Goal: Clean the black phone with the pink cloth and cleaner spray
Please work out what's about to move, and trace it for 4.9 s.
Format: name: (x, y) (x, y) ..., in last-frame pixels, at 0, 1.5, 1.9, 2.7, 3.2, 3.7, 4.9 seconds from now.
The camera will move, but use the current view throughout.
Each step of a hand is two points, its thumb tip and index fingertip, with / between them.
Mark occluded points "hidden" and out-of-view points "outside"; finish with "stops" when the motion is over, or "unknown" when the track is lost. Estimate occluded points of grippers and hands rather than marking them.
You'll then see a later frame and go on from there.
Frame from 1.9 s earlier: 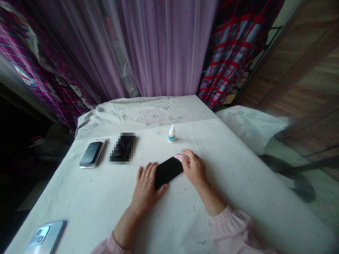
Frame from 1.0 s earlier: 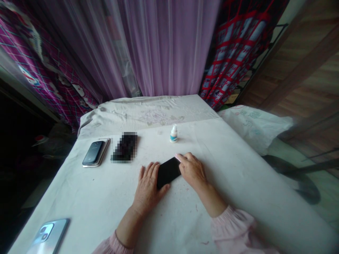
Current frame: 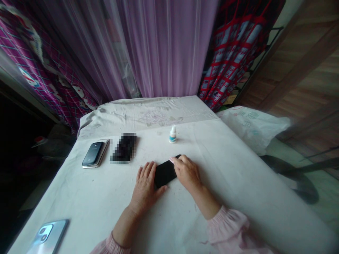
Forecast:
black phone: (169, 171) (174, 166) stops
pink cloth: (173, 160) (165, 164) (183, 155) (180, 156) (183, 155) (174, 159) (171, 161)
left hand: (165, 185)/(157, 164) (164, 176)/(159, 159) (165, 176)/(159, 160) (168, 178)/(160, 162) (168, 178)/(160, 161) (168, 178)/(160, 161) (164, 176)/(159, 159)
right hand: (175, 162)/(170, 158) (168, 166)/(163, 163) (186, 157)/(181, 153) (183, 158)/(179, 154) (187, 157)/(182, 153) (178, 160)/(173, 157) (176, 164)/(169, 160)

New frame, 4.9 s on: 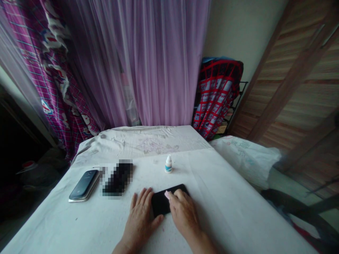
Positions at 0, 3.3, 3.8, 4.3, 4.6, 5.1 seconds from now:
pink cloth: (168, 195) (173, 192) (174, 192) (183, 190) (173, 192) (178, 190)
right hand: (172, 198)/(166, 193) (177, 195)/(170, 190) (178, 194)/(172, 189) (186, 191)/(181, 186) (176, 195)/(171, 189) (180, 193)/(175, 188)

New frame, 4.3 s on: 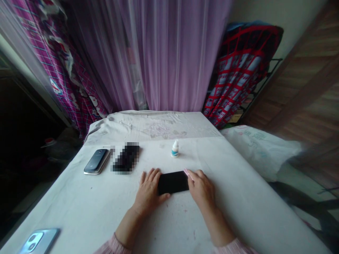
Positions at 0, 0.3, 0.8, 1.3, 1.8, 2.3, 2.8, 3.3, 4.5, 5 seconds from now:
pink cloth: (188, 173) (177, 174) (182, 173) (187, 173) (172, 178) (175, 178) (188, 174) (187, 174) (177, 177) (174, 179)
right hand: (190, 175)/(185, 169) (180, 177)/(175, 171) (184, 176)/(179, 170) (190, 175)/(185, 170) (176, 180)/(171, 176) (179, 181)/(174, 175) (189, 176)/(185, 171) (189, 175)/(185, 172) (180, 179)/(175, 175) (177, 181)/(173, 176)

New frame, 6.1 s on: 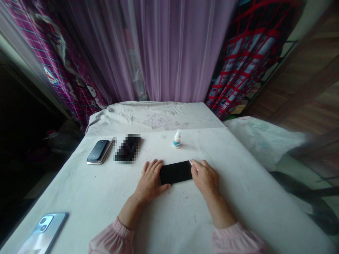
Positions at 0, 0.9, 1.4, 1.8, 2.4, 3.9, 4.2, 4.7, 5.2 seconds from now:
pink cloth: (192, 163) (190, 164) (193, 164) (181, 167) (181, 167) (192, 166) (181, 169) (184, 169) (189, 167)
right hand: (195, 164)/(190, 161) (192, 165)/(188, 162) (194, 165)/(190, 162) (183, 169)/(178, 166) (184, 169)/(180, 165) (194, 168)/(190, 164) (185, 171)/(180, 168) (187, 171)/(183, 168) (192, 170)/(187, 166)

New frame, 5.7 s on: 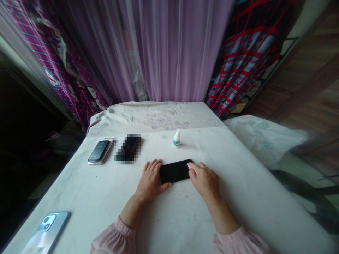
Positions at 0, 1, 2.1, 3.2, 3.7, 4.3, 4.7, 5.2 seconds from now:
black phone: (176, 171) (176, 170) (177, 170) (177, 170) (178, 172) (173, 176) stops
pink cloth: (190, 166) (183, 168) (178, 171) (200, 164) (194, 167) (191, 169) (183, 161) (174, 166)
left hand: (170, 184)/(165, 166) (170, 183)/(164, 165) (170, 184)/(163, 165) (169, 182)/(164, 164) (161, 173)/(158, 159) (170, 191)/(160, 169) stops
right hand: (191, 168)/(187, 164) (187, 170)/(182, 166) (181, 173)/(177, 169) (198, 162)/(195, 162) (193, 167)/(190, 168) (187, 161)/(184, 161) (185, 161)/(181, 159) (177, 166)/(173, 165)

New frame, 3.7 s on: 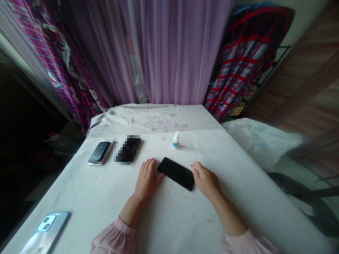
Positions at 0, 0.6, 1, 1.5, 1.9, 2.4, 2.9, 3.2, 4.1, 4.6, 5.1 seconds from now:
black phone: (176, 174) (171, 178) (170, 178) (171, 178) (171, 177) (171, 177) stops
pink cloth: (192, 168) (190, 170) (182, 162) (173, 167) (175, 166) (181, 165) (184, 165) (171, 169) (187, 166) (180, 170) (172, 176)
left hand: (160, 174)/(157, 161) (169, 192)/(160, 170) (167, 191)/(160, 172) (168, 192)/(160, 172) (168, 191)/(161, 172) (168, 189)/(162, 169) stops
right hand: (191, 168)/(189, 169) (186, 162)/(183, 162) (184, 162)/(180, 161) (176, 167)/(172, 166) (176, 167)/(172, 166) (183, 166)/(179, 165) (187, 165)/(183, 165) (175, 169)/(171, 168) (189, 167)/(185, 166) (183, 172)/(179, 170) (176, 176)/(171, 175)

